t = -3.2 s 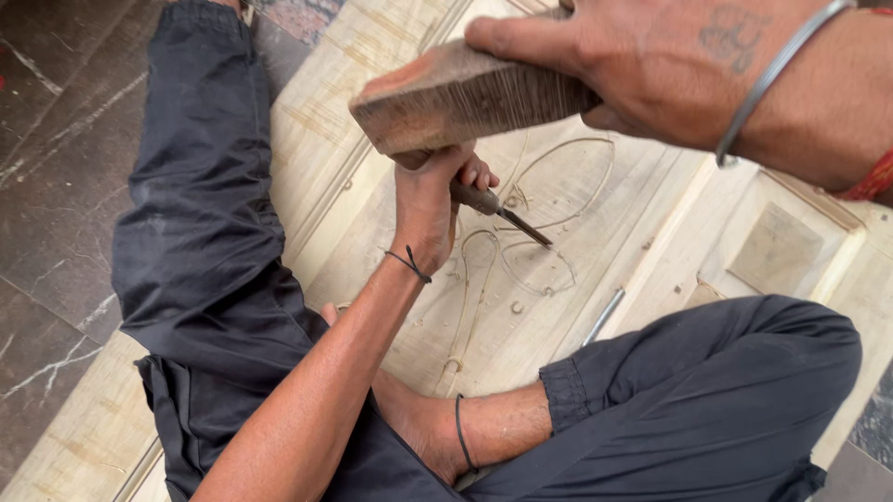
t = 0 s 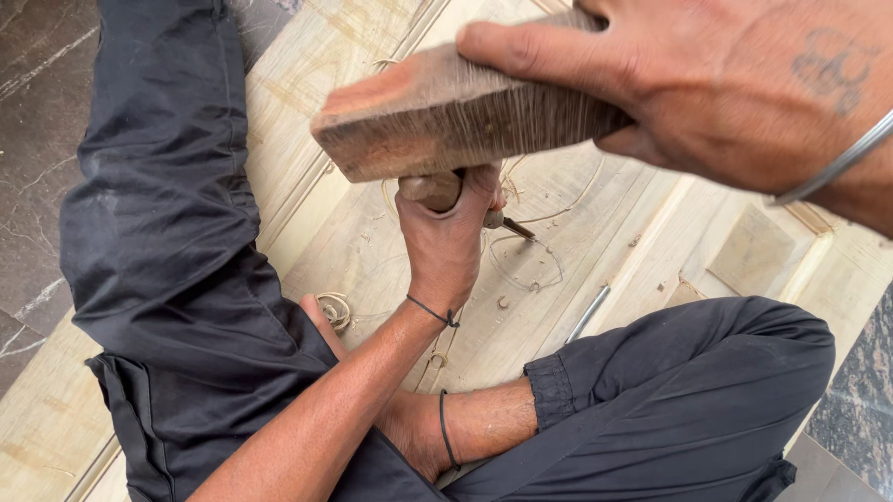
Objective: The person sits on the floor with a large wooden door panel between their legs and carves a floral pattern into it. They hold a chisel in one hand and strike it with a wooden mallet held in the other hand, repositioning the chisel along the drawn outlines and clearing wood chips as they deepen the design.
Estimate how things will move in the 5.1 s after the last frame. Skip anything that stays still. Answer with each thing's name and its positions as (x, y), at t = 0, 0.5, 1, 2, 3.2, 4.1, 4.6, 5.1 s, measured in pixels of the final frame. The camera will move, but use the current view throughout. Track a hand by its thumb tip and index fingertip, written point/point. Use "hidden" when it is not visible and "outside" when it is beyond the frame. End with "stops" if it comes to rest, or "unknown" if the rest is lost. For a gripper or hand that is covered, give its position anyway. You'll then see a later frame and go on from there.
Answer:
wood-handled chisel: (491, 218) (492, 209) (483, 217) (491, 208) (490, 185) (502, 180) (508, 178) (518, 177)
wooden block mallet: (474, 109) (484, 42) (461, 76) (509, 76) hidden (517, 45) (539, 41) (560, 37)
left hand: (495, 157)/(486, 178) (500, 141)/(489, 175) (484, 153)/(478, 182) (496, 138)/(487, 171) (497, 103)/(483, 140) (511, 90)/(496, 125) (522, 91)/(503, 123) (539, 89)/(522, 119)
right hand: (597, 141)/(494, 26) (619, 112)/outside (596, 146)/(515, 9) (614, 112)/outside unknown

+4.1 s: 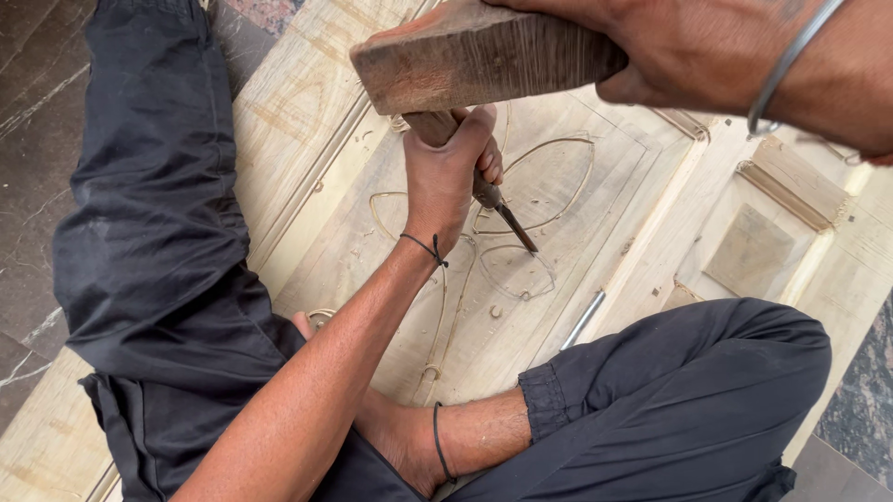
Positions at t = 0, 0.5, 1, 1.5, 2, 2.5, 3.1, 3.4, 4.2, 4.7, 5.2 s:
wood-handled chisel: (486, 192) (492, 191) (502, 189) (517, 187) (490, 170) (502, 195) (512, 199) (513, 197) (530, 200) (530, 189) (523, 183)
wooden block mallet: (495, 59) (516, 54) (537, 49) (613, 11) (697, 23) (690, 39) (560, 36) (589, 34) (576, 52) (578, 40) (580, 30)
left hand: (489, 104)/(477, 139) (500, 104)/(484, 136) (518, 101)/(503, 132) (538, 99)/(518, 131) (488, 67)/(477, 115) (505, 105)/(493, 143) (523, 115)/(511, 148) (524, 105)/(509, 143) (554, 99)/(537, 141) (557, 93)/(534, 126) (545, 86)/(526, 118)

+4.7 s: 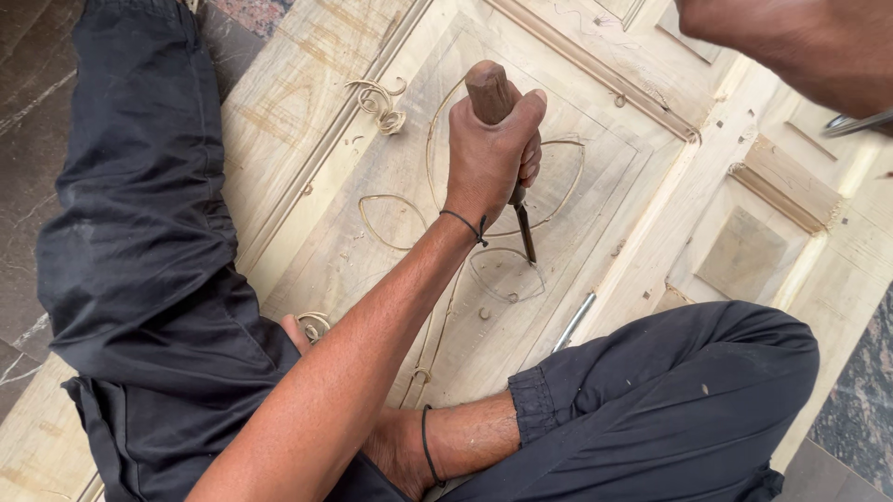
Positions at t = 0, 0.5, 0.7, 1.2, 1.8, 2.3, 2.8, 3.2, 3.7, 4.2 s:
wood-handled chisel: (516, 192) (509, 186) (509, 185) (510, 185) (511, 181) (516, 180) (523, 185) (535, 190) (532, 203) (519, 192)
wooden block mallet: (562, 44) (565, 33) (837, 100) (563, 32) (666, 3) (593, 7) (821, 128) (693, 8) (732, 26) (690, 43)
left hand: (542, 96)/(520, 129) (530, 90)/(513, 122) (529, 92)/(509, 125) (528, 88)/(508, 123) (528, 87)/(508, 121) (534, 86)/(517, 118) (548, 88)/(530, 120) (567, 97)/(545, 130) (562, 97)/(544, 138) (536, 90)/(523, 122)
right hand: (667, 94)/(674, 3) (658, 79)/outside (666, 79)/(664, 11) (657, 78)/outside (673, 60)/(693, 9) (672, 60)/outside (678, 69)/outside (699, 88)/outside (712, 92)/outside (705, 112)/outside

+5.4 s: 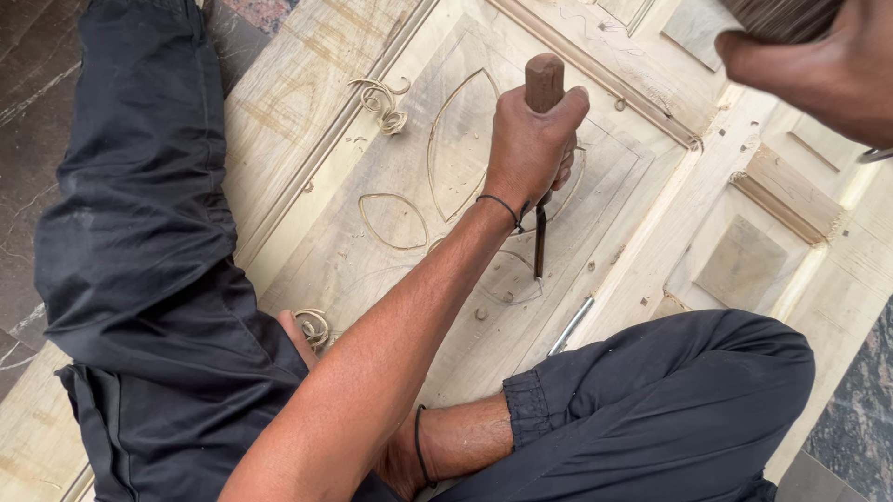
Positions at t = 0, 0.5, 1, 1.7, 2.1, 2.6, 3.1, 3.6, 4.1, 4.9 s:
wood-handled chisel: (541, 201) (540, 197) (544, 197) (556, 202) (563, 209) (568, 214) (572, 218) (565, 222) (463, 203) (466, 201)
wooden block mallet: (784, 17) (636, 49) (783, 7) (834, 8) (730, 56) (856, 30) (793, 52) (758, 163) (845, 350) (820, 386)
left hand: (584, 94)/(565, 129) (579, 96)/(559, 131) (582, 100)/(563, 128) (607, 106)/(586, 136) (620, 117)/(602, 148) (632, 121)/(612, 148) (640, 130)/(616, 158) (623, 144)/(598, 171) (477, 95)/(460, 135) (507, 79)/(488, 128)
right hand: (701, 68)/(730, 32) (715, 112)/(704, 10) (711, 60)/(748, 8) (736, 83)/(738, 56) (758, 116)/(768, 17) (759, 118)/(790, 22) (788, 163)/(798, 44) (755, 266)/(820, 164) (840, 345)/(784, 345) (847, 357)/(785, 362)

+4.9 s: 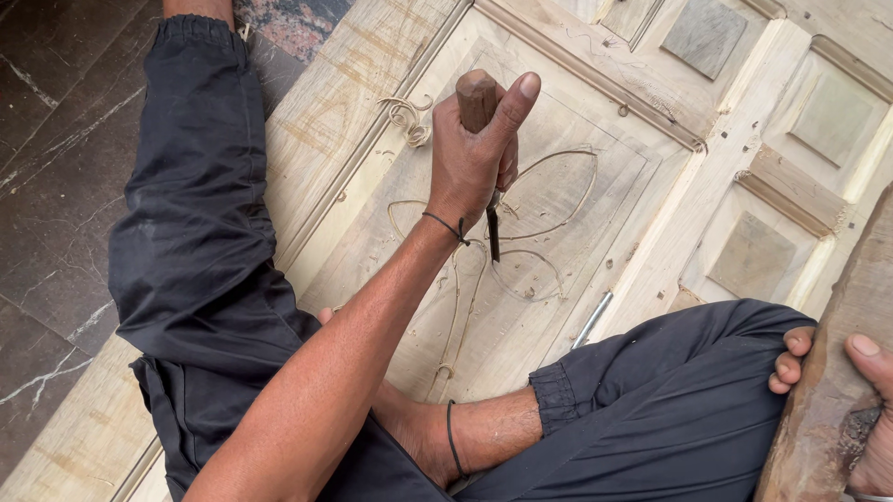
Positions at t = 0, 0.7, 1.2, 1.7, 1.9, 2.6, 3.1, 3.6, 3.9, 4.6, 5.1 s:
wood-handled chisel: (493, 199) (495, 203) (497, 201) (544, 138) (555, 143) (511, 219) (507, 201) (499, 183) (499, 187) (494, 206) (487, 207)
wooden block mallet: (837, 370) (830, 389) (828, 389) (829, 379) (822, 250) (744, 23) (641, 23) outside outside (764, 80) (516, 39)
left hand: (530, 88)/(511, 134) (542, 94)/(522, 133) (542, 92)/(521, 132) (596, 135)/(560, 168) (600, 143)/(583, 163) (583, 104)/(566, 134) (557, 84)/(543, 114) (530, 77)/(523, 101) (530, 78)/(524, 105) (515, 85)/(509, 114) (498, 92)/(492, 123)
right hand: (861, 339)/(802, 349) (853, 339)/(803, 351) (847, 341)/(799, 350) (837, 331)/(790, 344) (770, 301)/(769, 314) (714, 101)/(716, 36) (669, 103)/(640, 1) (640, 69)/outside (618, 71)/(616, 4) (601, 65)/(621, 18) (587, 72)/outside

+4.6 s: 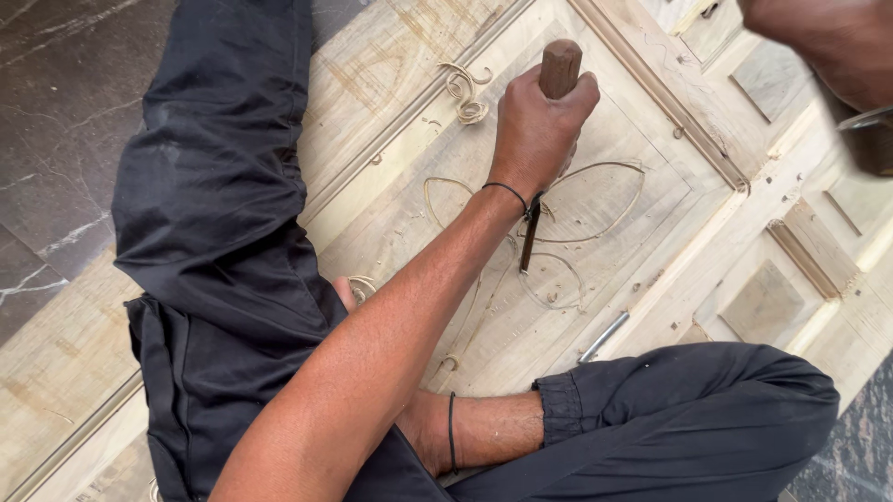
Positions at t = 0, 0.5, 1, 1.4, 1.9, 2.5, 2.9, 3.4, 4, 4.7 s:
wood-handled chisel: (536, 204) (530, 203) (533, 213) (533, 212) (533, 219) (529, 228) (523, 228) (524, 234) (523, 245) (526, 255)
wooden block mallet: (862, 139) (614, 32) outside (695, 17) outside (615, 42) outside (585, 76) outside (584, 63)
left hand: (592, 81)/(575, 111) (573, 85)/(558, 117) (578, 90)/(563, 123) (576, 90)/(564, 122) (573, 96)/(561, 131) (560, 106)/(549, 136) (539, 107)/(530, 139) (541, 110)/(534, 143) (538, 119)/(526, 154) (538, 137)/(527, 166)
right hand: (691, 82)/(727, 37) (679, 87)/outside (682, 59)/(710, 17) (708, 98)/outside (695, 67)/(737, 2) (712, 106)/outside (672, 81)/outside (695, 136)/(646, 23) (644, 53)/outside (679, 140)/(618, 4)

